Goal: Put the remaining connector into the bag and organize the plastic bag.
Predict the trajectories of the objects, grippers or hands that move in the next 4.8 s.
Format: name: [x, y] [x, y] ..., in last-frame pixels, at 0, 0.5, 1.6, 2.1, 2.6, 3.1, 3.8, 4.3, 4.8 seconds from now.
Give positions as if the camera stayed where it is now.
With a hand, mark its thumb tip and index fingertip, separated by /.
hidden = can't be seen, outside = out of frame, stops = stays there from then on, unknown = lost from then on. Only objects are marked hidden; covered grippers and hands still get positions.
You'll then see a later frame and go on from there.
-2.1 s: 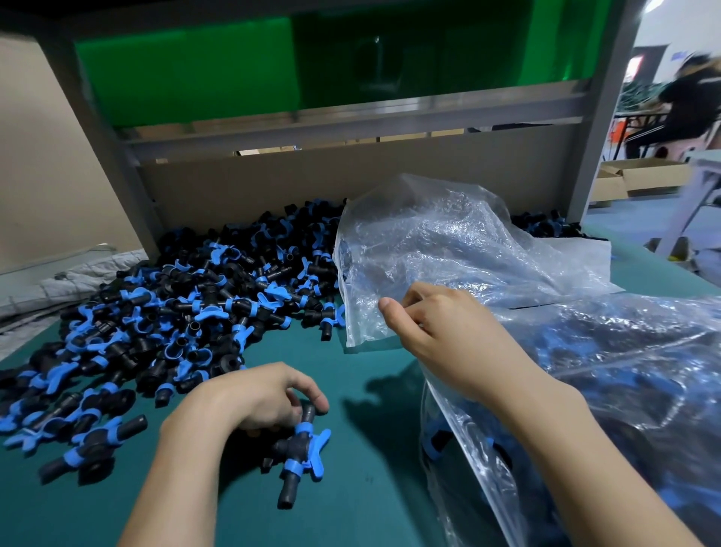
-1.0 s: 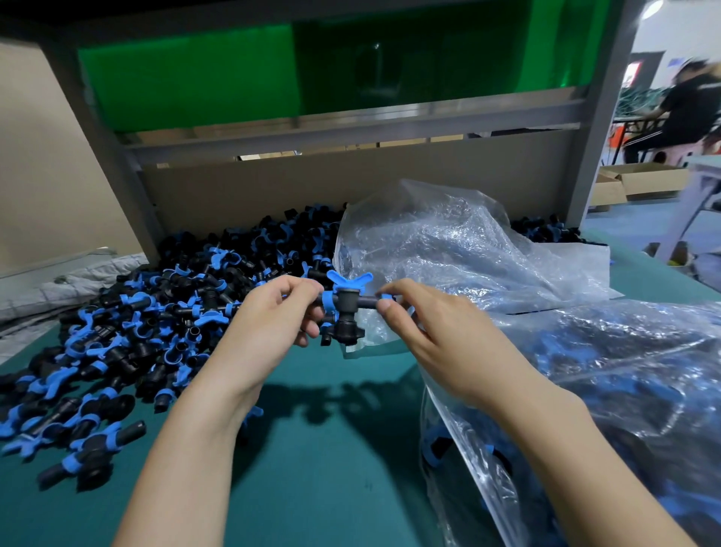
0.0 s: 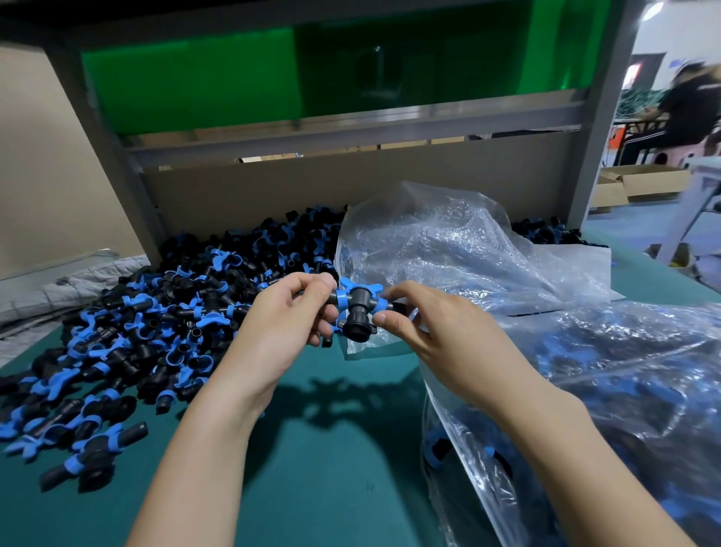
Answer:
black and blue valve connector: [359, 303] [401, 279] [339, 349] hidden hidden hidden hidden hidden hidden
black and blue valve connector: [438, 445] [438, 445] [438, 445] [438, 445] [440, 436] [442, 429] [452, 438] hidden hidden
left hand: [327, 275]/[339, 290] [435, 287]/[423, 273] [313, 326]/[324, 321] [475, 421]/[491, 412] [471, 412]/[484, 416] [430, 399]/[425, 410] [436, 420]/[439, 410] unknown
right hand: [375, 312]/[383, 299] [402, 290]/[377, 283] [446, 316]/[384, 335] [465, 304]/[460, 315] [440, 317]/[434, 336] [439, 315]/[432, 337] [443, 315]/[434, 338] [435, 320]/[428, 341] [433, 336]/[429, 360]

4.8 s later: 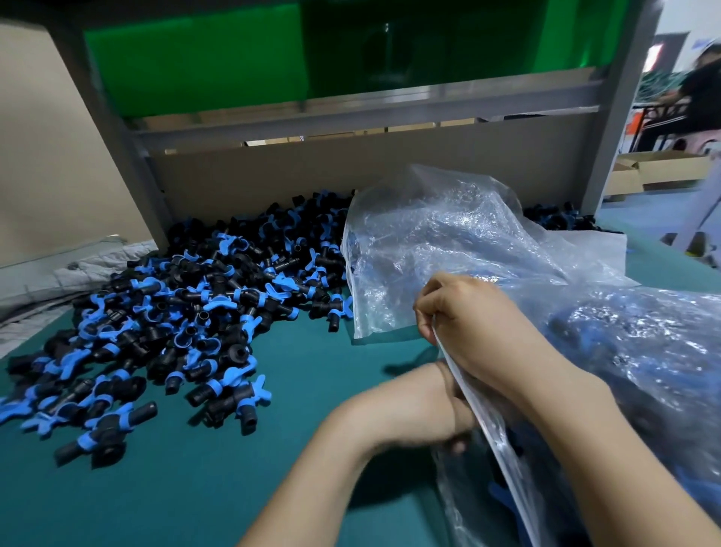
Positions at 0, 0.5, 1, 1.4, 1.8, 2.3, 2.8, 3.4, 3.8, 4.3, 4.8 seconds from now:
black and blue valve connector: [223, 381] [272, 353] [325, 322] [373, 294] [373, 278] [380, 289] [361, 275] [385, 271] [388, 268] [389, 233] [406, 213]
left hand: [477, 415]/[478, 431] [259, 356]/[239, 345] [235, 315]/[247, 331] [341, 267]/[361, 279] [339, 244]/[353, 270] [340, 272]/[369, 264] [338, 244]/[353, 250] [354, 263]/[367, 261] [354, 261]/[363, 267] [410, 233]/[409, 231] [363, 237]/[374, 218]
right hand: [442, 321]/[438, 344] [449, 320]/[440, 344] [435, 297]/[401, 299] [394, 293]/[384, 264] [379, 327]/[380, 258] [393, 313]/[388, 269] [397, 285]/[394, 231] [414, 283]/[401, 265] [413, 279]/[409, 267] [388, 261]/[365, 258] [409, 235]/[383, 239]

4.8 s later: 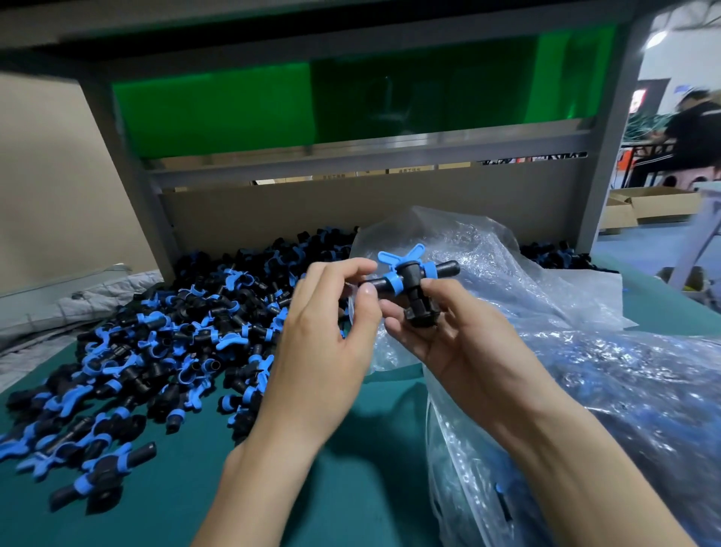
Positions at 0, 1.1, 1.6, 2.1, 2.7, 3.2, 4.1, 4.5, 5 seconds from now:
clear plastic bag of connectors: [593, 438] [602, 450] [616, 451] [610, 450] [594, 450] stops
black and blue valve connector: [410, 277] [429, 418] hidden hidden hidden hidden hidden hidden hidden
black and blue valve connector: [248, 399] [248, 399] [248, 399] [248, 399] [267, 402] [310, 344] [372, 321] [374, 316] [378, 301]
left hand: [368, 285]/[379, 267] [399, 387]/[415, 391] unknown
right hand: [411, 282]/[387, 287] [386, 306]/[415, 368] [384, 311]/[441, 368] [392, 315]/[435, 376] [388, 326]/[407, 386] [394, 321]/[388, 331] [408, 327]/[391, 308] [405, 321]/[402, 295] [420, 309]/[392, 284]

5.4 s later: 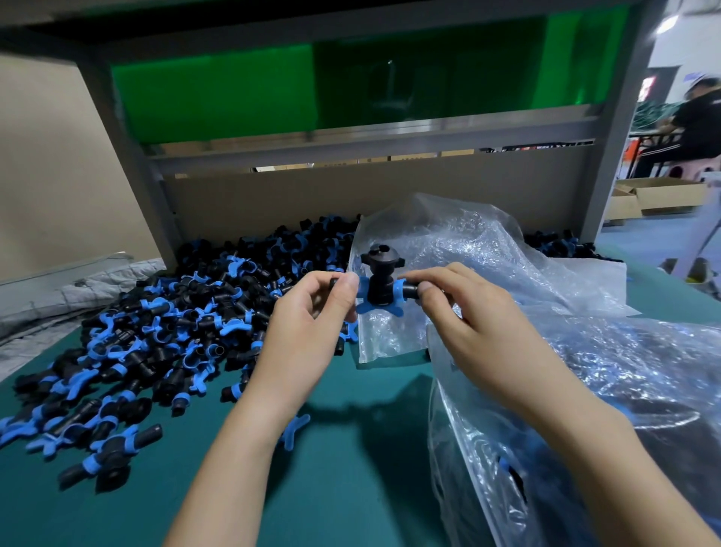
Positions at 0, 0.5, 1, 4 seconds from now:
clear plastic bag of connectors: [595, 429] [595, 429] [595, 429] [613, 440]
black and blue valve connector: [381, 288] [379, 295] [365, 296] hidden
left hand: [353, 274]/[360, 291] [356, 257]/[367, 282] [355, 273]/[358, 259] [356, 347]/[360, 361]
right hand: [423, 284]/[396, 280] [401, 306]/[391, 313] [404, 284]/[395, 344] [385, 299]/[429, 357]

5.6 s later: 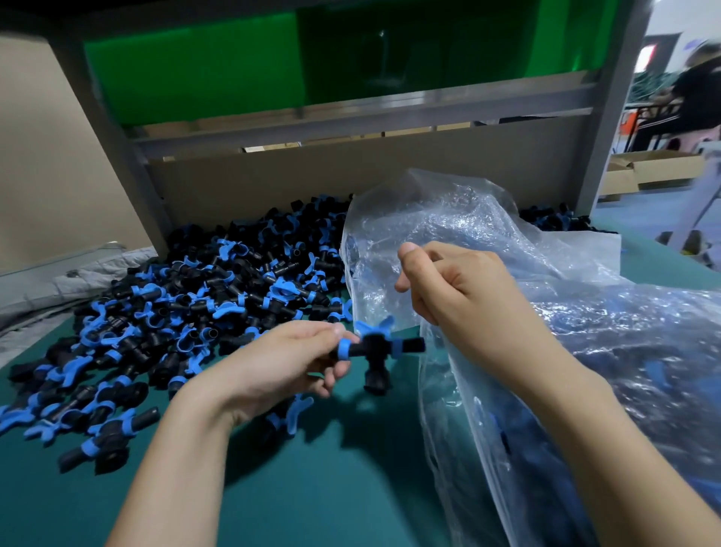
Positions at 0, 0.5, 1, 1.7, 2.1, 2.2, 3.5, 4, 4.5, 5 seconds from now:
clear plastic bag of connectors: [591, 406] [604, 414] [599, 412] [593, 409] [594, 407] [594, 407] [604, 409] [612, 410] [603, 407] [594, 407]
black and blue valve connector: [282, 417] [282, 417] [282, 417] [284, 413] [303, 372] [330, 331] [403, 348] hidden hidden hidden
right hand: [406, 241]/[443, 320] [383, 259]/[419, 322] [380, 268]/[421, 328] [381, 272]/[423, 332] [382, 272]/[426, 332] [382, 273]/[425, 331] [386, 261]/[431, 324] [378, 261]/[432, 321] [387, 262]/[422, 324] [388, 266]/[427, 329]

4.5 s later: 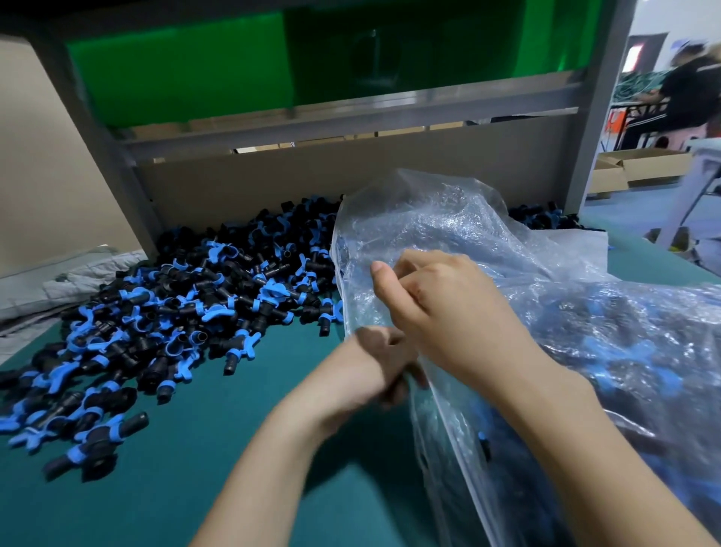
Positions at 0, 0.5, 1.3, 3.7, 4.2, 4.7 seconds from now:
clear plastic bag of connectors: [584, 404] [576, 404] [576, 397] [570, 394] [569, 394] [577, 399]
black and blue valve connector: [238, 346] [238, 346] [362, 274] hidden hidden hidden
left hand: [408, 341]/[407, 371] [231, 364]/[209, 379] [322, 275]/[340, 306] unknown
right hand: [372, 263]/[408, 324] [373, 267]/[413, 329] [378, 264]/[426, 325] [364, 260]/[418, 320] [369, 267]/[419, 327] [378, 267]/[421, 328]

